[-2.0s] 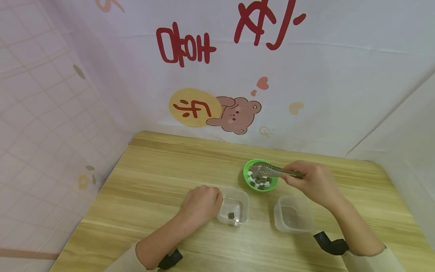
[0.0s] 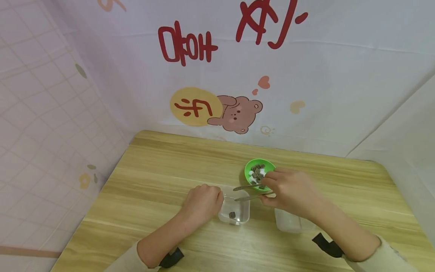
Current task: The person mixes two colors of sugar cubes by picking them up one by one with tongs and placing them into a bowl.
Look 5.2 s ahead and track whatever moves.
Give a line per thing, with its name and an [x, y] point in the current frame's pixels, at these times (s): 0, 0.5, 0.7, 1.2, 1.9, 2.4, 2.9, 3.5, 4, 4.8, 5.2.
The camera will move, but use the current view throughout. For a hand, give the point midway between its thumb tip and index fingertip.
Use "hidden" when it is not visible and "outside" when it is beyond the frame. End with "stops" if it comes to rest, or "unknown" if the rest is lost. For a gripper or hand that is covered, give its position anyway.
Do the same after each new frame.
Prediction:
metal tongs: [258, 191] [248, 200] [245, 203] [244, 204] [241, 207] [241, 201] [240, 204] [248, 197] [271, 177] [293, 173] [282, 177]
brown sugar cube: [232, 215] [232, 215] [232, 215] [232, 215] [232, 215] [232, 215] [234, 212] [234, 204] [252, 179] hidden hidden
right hand: [265, 193] [259, 202] [256, 205] [254, 205] [253, 205] [255, 201] [256, 201] [259, 200] [278, 182] [298, 176] [290, 181]

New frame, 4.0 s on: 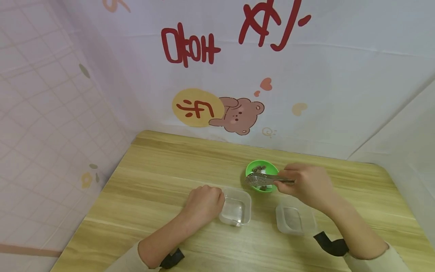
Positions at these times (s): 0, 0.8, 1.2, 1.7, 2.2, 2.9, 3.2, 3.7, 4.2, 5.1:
metal tongs: [273, 179] [294, 175] [283, 179] [269, 192] [258, 200] [245, 205] [244, 207] [248, 204] [264, 188] [288, 174]
white sugar cube: [234, 223] [234, 223] [234, 223] [234, 223] [234, 223] [234, 223] [234, 219] [232, 215] [242, 191] hidden
right hand: [279, 184] [300, 178] [291, 183] [273, 194] [264, 204] [257, 208] [257, 208] [257, 207] [269, 190] [294, 180]

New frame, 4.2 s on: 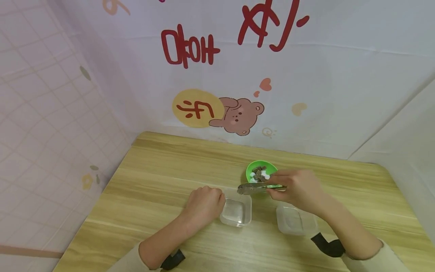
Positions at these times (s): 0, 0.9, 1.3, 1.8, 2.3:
metal tongs: [264, 187] [288, 174] [305, 175] [319, 181] [321, 192]
right hand: [270, 190] [295, 179] [310, 181] [325, 188] [326, 196]

